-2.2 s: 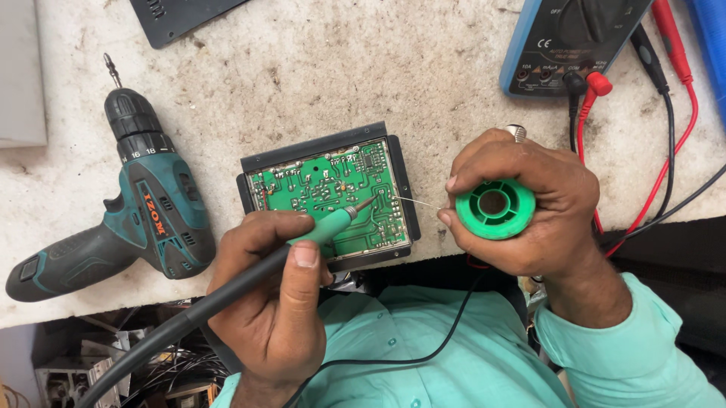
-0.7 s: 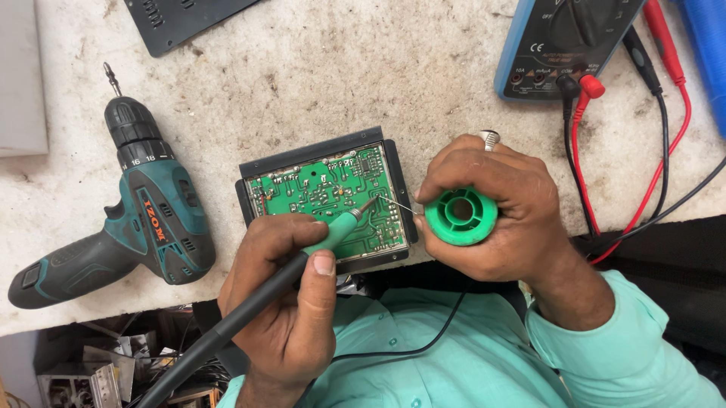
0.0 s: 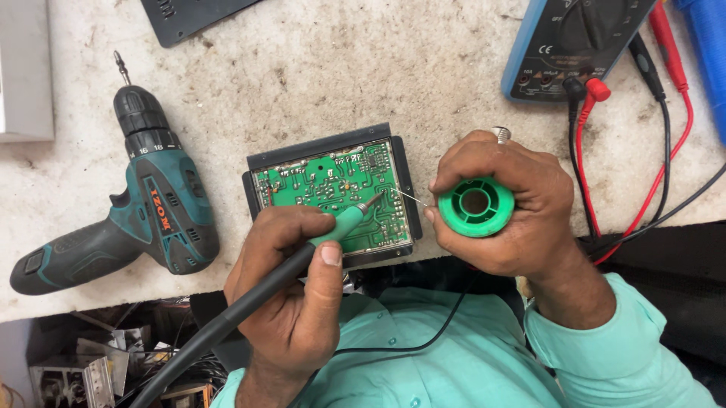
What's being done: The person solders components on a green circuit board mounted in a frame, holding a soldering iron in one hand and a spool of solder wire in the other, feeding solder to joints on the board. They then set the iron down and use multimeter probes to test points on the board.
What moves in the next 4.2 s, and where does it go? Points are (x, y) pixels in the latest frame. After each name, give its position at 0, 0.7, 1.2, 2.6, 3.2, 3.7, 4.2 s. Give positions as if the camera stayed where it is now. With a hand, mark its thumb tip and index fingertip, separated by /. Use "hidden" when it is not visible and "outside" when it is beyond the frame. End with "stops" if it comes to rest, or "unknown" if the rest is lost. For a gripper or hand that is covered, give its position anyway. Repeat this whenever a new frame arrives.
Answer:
green solder wire spool: (475, 205) (478, 206) (463, 207) (460, 185) (457, 187) (472, 185) (462, 188)
right hand: (431, 210)/(442, 185) (434, 211)/(448, 186) (425, 214)/(436, 193) (419, 201)/(430, 174) (415, 203)/(426, 173) (425, 198)/(439, 171) (419, 202)/(433, 174)

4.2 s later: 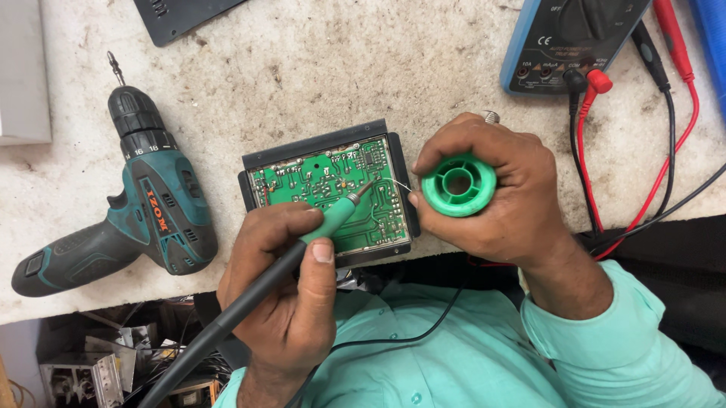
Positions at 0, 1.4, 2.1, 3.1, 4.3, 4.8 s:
soldering iron with green grip: (297, 252) (299, 259) (280, 269) (277, 349) (312, 284) (311, 280)
green solder wire spool: (458, 185) (486, 186) (482, 189) (537, 283) (475, 234) (473, 232)
left hand: (322, 238)/(312, 222) (319, 246)/(309, 229) (305, 255)/(287, 230) (343, 335)/(311, 316) (336, 267)/(320, 245) (334, 264)/(317, 244)
right hand: (415, 199)/(428, 171) (433, 197)/(451, 172) (433, 201)/(448, 171) (468, 294)/(486, 245) (429, 216)/(449, 199) (430, 216)/(449, 196)

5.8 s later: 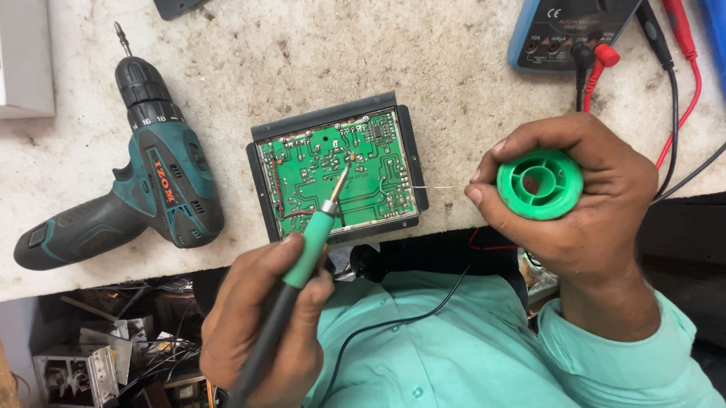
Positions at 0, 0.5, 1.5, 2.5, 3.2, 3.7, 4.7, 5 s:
soldering iron with green grip: (288, 292) (322, 240) (321, 234) (256, 326) (288, 251) (302, 243) (312, 245) (312, 246)
green solder wire spool: (539, 184) (501, 180) (510, 174) (514, 197) (476, 155) (469, 156) (477, 152) (480, 151)
left hand: (323, 271)/(295, 238) (342, 230)/(329, 199) (341, 224)/(328, 194) (269, 321)/(255, 285) (303, 247)/(282, 222) (318, 238)/(294, 212) (330, 240)/(312, 210) (324, 240)/(305, 212)
right hand: (476, 183)/(506, 149) (447, 169)/(476, 142) (451, 159)/(481, 133) (450, 201)/(476, 172) (414, 150)/(438, 122) (411, 146)/(432, 126) (413, 145)/(439, 118) (417, 144)/(445, 116)

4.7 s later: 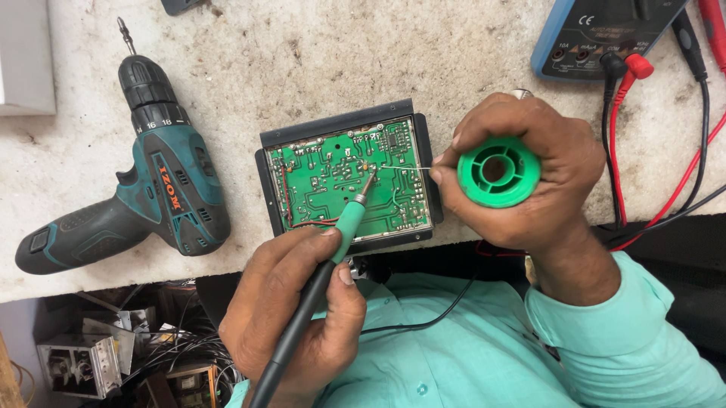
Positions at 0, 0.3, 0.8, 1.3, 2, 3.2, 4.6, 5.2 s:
soldering iron with green grip: (326, 270) (326, 271) (271, 301) (294, 304) (330, 306) (280, 265) outside outside
green solder wire spool: (498, 171) (501, 169) (500, 167) (520, 142) (480, 102) stops
left hand: (344, 263)/(326, 233) (338, 264)/(320, 236) (287, 295)/(259, 260) (339, 294)/(322, 282) (377, 296)/(346, 265) (321, 260)/(274, 232) (404, 304)/(411, 279) unknown
right hand: (434, 165)/(464, 140) (438, 164)/(471, 139) (440, 165)/(474, 137) (512, 161)/(566, 109) (520, 150)/(566, 113) (453, 245)/(507, 196) outside outside

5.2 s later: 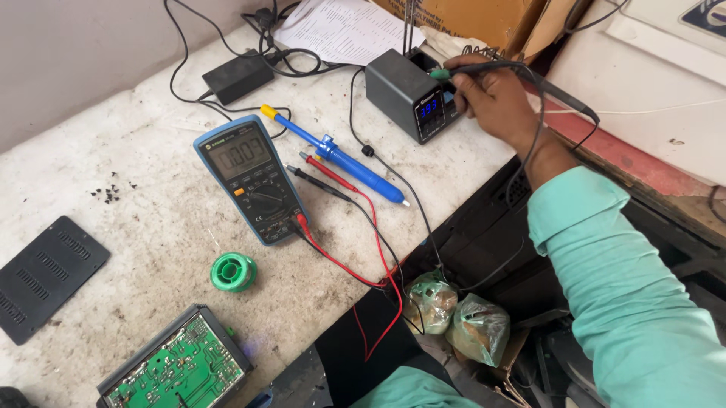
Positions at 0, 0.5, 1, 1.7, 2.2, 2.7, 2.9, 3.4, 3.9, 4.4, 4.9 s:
red multimeter probe: (327, 171) (327, 171) (305, 173) outside (322, 317) outside outside outside outside outside outside
black multimeter probe: (318, 184) (318, 184) (318, 185) outside outside outside outside (260, 369) (201, 316) (159, 334) (215, 361)
right hand: (456, 73)/(445, 59) (357, 219)/(354, 201) (321, 202)/(318, 177) outside (295, 350)/(281, 321) outside outside (266, 374)/(224, 400) (194, 325)/(179, 318) (147, 352)/(129, 346) (195, 370)/(155, 364)

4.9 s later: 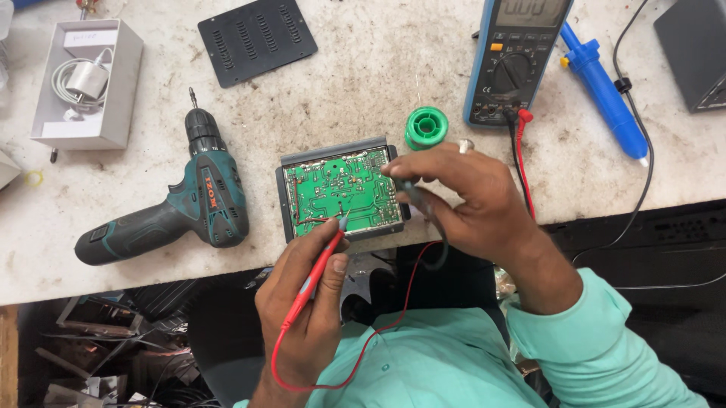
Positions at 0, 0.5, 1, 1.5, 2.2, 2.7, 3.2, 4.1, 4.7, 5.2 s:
red multimeter probe: (315, 272) (316, 257) (322, 229) (332, 213) (333, 214) (329, 216) (333, 213) (291, 233) (293, 225) (299, 212)
black multimeter probe: (415, 199) (406, 219) stops
left hand: (341, 255)/(333, 223) (339, 238)/(331, 209) (341, 208)/(337, 190) (349, 195)/(347, 176) (350, 197)/(346, 179) (348, 197)/(345, 180) (350, 195)/(348, 177) (308, 209)/(302, 191) (310, 202)/(305, 185) (316, 192)/(311, 177)
right hand: (408, 195)/(397, 167) (427, 204)/(420, 180) (423, 203)/(423, 182) (419, 206)/(417, 175) stops

